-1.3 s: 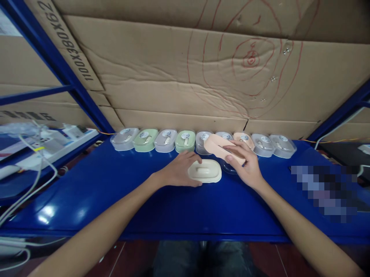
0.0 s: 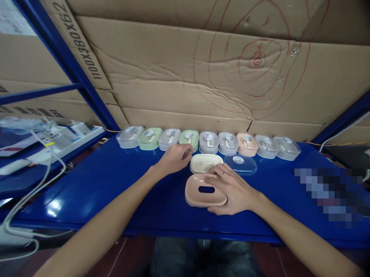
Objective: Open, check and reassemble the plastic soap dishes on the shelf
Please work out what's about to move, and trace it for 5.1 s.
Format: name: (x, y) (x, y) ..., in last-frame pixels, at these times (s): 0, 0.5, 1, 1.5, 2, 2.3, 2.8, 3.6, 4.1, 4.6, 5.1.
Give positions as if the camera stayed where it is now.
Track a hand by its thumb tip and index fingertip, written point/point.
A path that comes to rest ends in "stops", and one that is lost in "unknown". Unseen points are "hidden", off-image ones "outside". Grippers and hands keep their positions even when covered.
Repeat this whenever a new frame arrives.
pink soap dish shell: (206, 191) (205, 188) (206, 188) (204, 191) (221, 162) (218, 164) (213, 166) (209, 163) stops
cream soap dish tray: (206, 163) (206, 163) (206, 163) (208, 163) (201, 167) (200, 168) (211, 181) (209, 162) stops
left hand: (189, 154)/(191, 156) (195, 153)/(190, 161) (198, 155)/(197, 156) (200, 165)/(201, 164) (204, 182)/(208, 153) (206, 182)/(210, 150) (207, 179)/(211, 153) (201, 162)/(205, 146) (206, 163)/(209, 152) (207, 163)/(210, 154) (204, 159)/(207, 154)
right hand: (208, 209)/(203, 183) (220, 175)/(219, 176) (213, 190)/(212, 180) (207, 208)/(197, 188) (221, 176)/(222, 162) (216, 177)/(217, 158) (213, 182)/(211, 164) (219, 165)/(223, 147) (221, 162)/(221, 155) (222, 160)/(221, 155) (226, 158)/(223, 154)

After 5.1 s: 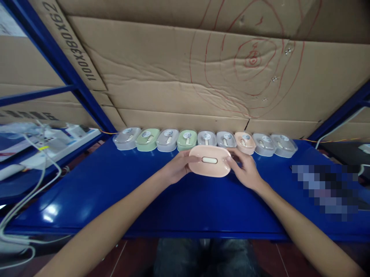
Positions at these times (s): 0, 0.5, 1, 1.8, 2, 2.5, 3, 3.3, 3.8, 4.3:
pink soap dish shell: (209, 162) (201, 154) (200, 154) (210, 165) (211, 167) (210, 168) (212, 162) (212, 159) (211, 161) (211, 171)
cream soap dish tray: (209, 160) (201, 154) (200, 152) hidden hidden hidden hidden hidden hidden hidden
clear lid with round sticker: (238, 164) (229, 167) (227, 173) (213, 164) (212, 165) (212, 166) (212, 160) (212, 158) (211, 159) (209, 168)
left hand: (203, 159)/(205, 153) (196, 148)/(200, 147) (191, 142)/(196, 143) (199, 146)/(213, 155) (201, 148)/(214, 157) (204, 149)/(215, 155) (209, 159)/(211, 152) (206, 161)/(210, 147) (207, 160)/(207, 149) (207, 166)/(206, 157)
right hand: (224, 157)/(222, 153) (221, 177)/(219, 160) (225, 185)/(215, 163) (211, 181)/(209, 151) (211, 182)/(207, 153) (210, 182)/(207, 153) (220, 163)/(220, 142) (223, 160)/(217, 150) (221, 162)/(217, 154) (220, 158)/(216, 158)

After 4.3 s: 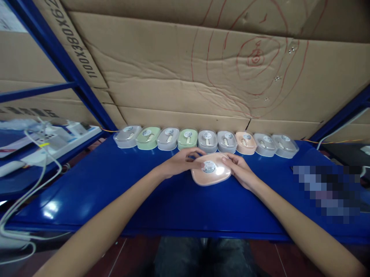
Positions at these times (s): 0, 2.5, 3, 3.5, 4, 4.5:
pink soap dish shell: (211, 170) (115, 168) (110, 169) stops
clear lid with round sticker: (210, 168) (114, 166) (108, 165) stops
gray soap dish shell: (285, 147) (288, 143) (219, 163) (208, 169) (196, 167) (198, 168)
clear lid with round sticker: (285, 142) (291, 139) (220, 157) (207, 163) (236, 161) (235, 162)
left hand: (207, 165)/(207, 156) (122, 174)/(114, 160) (195, 169)/(188, 133) (206, 183)/(206, 148) (193, 181)/(199, 155) (195, 183)/(199, 158)
right hand: (220, 158)/(216, 157) (287, 141)/(304, 141) (230, 172)/(231, 155) (216, 180)/(211, 159) (239, 170)/(233, 154) (237, 171)/(230, 154)

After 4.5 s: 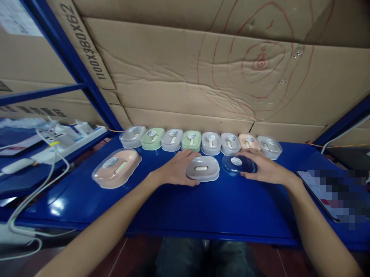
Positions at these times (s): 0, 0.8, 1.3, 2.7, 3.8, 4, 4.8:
gray soap dish shell: (202, 169) (212, 169) (213, 163) (217, 158) (203, 190) stops
cream soap dish tray: (201, 168) (212, 167) (209, 177) (201, 166) (200, 163) stops
clear lid with round sticker: (239, 165) (248, 165) stops
left hand: (199, 185)/(203, 160) (210, 187)/(209, 148) (209, 183)/(206, 146) (207, 177)/(206, 145) (191, 161)/(196, 153) (191, 161)/(195, 153) (194, 174)/(199, 155)
right hand: (241, 174)/(233, 157) (212, 184)/(210, 156) (216, 171)/(211, 158) (216, 171)/(217, 150) (205, 213)/(200, 181) (207, 210)/(202, 174) (207, 210)/(200, 176)

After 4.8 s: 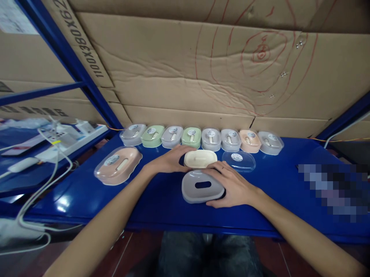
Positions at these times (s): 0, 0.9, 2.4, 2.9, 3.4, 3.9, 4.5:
gray soap dish shell: (203, 186) (212, 162) (208, 161) (206, 157) (197, 150) (196, 151) (199, 153)
cream soap dish tray: (201, 159) (212, 162) (208, 159) (206, 156) (197, 149) (196, 151) (199, 152)
clear lid with round sticker: (239, 161) (239, 161) (239, 161) (239, 161) (227, 163) (226, 167) (231, 155)
left hand: (194, 170)/(199, 151) (200, 175)/(205, 142) (201, 160)/(203, 149) (198, 155)/(200, 147) (191, 147)/(192, 142) (189, 142)/(191, 142) (186, 139)/(196, 144)
right hand: (207, 205)/(200, 172) (210, 178)/(217, 154) (220, 159)/(219, 152) (224, 158)/(224, 149) (220, 168)/(220, 160) (221, 177)/(218, 156) (221, 165)/(228, 140)

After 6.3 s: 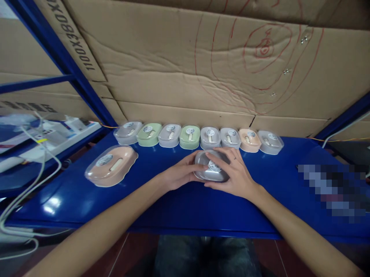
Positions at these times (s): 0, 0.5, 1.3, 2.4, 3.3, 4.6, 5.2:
gray soap dish shell: (211, 168) (211, 164) (203, 163) (182, 175) (140, 168) (131, 166) (132, 165)
clear lid with round sticker: (212, 165) (211, 163) (203, 160) (181, 171) (138, 164) (128, 162) (129, 162)
left hand: (209, 168)/(211, 154) (202, 168)/(207, 148) (201, 149)/(195, 145) (187, 194)/(187, 171) (150, 173)/(135, 159) (136, 170)/(127, 152) (139, 169)/(129, 150)
right hand: (205, 184)/(203, 154) (221, 159)/(217, 154) (209, 169)/(222, 175) (221, 157)/(222, 179) (220, 159)/(220, 178) (259, 143)/(263, 134) (263, 150)/(270, 138)

